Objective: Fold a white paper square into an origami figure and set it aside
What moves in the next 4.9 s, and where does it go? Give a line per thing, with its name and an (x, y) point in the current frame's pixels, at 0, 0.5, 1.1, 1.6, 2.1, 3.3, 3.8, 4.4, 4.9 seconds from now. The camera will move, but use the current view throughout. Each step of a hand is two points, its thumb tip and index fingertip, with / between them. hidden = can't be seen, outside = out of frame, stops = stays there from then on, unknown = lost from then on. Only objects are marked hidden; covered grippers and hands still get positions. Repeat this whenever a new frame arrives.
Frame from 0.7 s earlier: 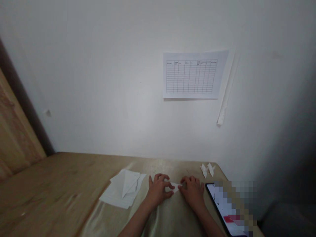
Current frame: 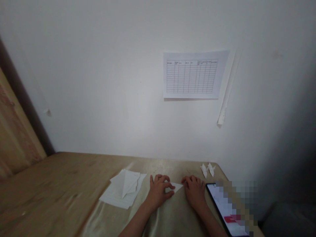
small folded white paper: (176, 188) (176, 188) (176, 187) (176, 188) (176, 188) (176, 188) (176, 188) (174, 189) (177, 181)
left hand: (174, 195)/(175, 189) (173, 194)/(175, 188) (174, 194)/(175, 188) (173, 193)/(175, 187) (173, 194)/(175, 188) (172, 194)/(175, 188) (173, 193)/(175, 187) (172, 195)/(173, 185) (171, 191)/(170, 170)
right hand: (187, 183)/(184, 183) (184, 183)/(184, 182) (178, 190)/(180, 183) (177, 191)/(180, 183) (180, 188)/(180, 183) (182, 187)/(182, 182) (176, 193)/(180, 183) (179, 187)/(178, 183) (180, 184)/(181, 185)

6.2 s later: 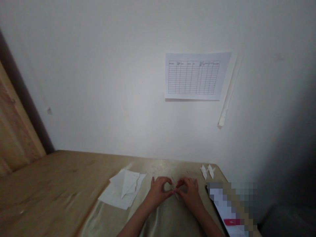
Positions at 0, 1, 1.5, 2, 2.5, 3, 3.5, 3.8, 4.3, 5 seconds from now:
left hand: (173, 192)/(172, 185) (172, 195)/(173, 179) (168, 194)/(173, 183) (167, 193)/(172, 189) (173, 195)/(174, 187) (172, 197)/(175, 184) (172, 196)/(174, 182) (172, 196)/(174, 184) (171, 196)/(168, 191) (171, 196)/(173, 186)
right hand: (176, 189)/(177, 184) (178, 187)/(176, 183) (181, 188)/(176, 185) (182, 194)/(175, 190) (179, 192)/(175, 191) (179, 192)/(176, 188) (179, 189)/(176, 187) (179, 189)/(175, 185) stops

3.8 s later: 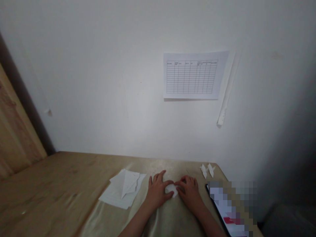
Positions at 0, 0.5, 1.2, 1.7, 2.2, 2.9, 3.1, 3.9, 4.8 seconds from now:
left hand: (172, 196)/(174, 183) (171, 195)/(168, 190) (171, 195)/(173, 186) (172, 195)/(172, 184) (172, 194)/(172, 185) (173, 193)/(174, 181) (173, 193)/(174, 182) (170, 192)/(168, 189) (170, 195)/(171, 188)
right hand: (179, 189)/(174, 185) (178, 188)/(175, 184) (179, 189)/(174, 183) (180, 189)/(176, 185) (180, 192)/(181, 192) (178, 195)/(175, 184) (177, 195)/(175, 184) (177, 194)/(176, 184) (181, 188)/(177, 185)

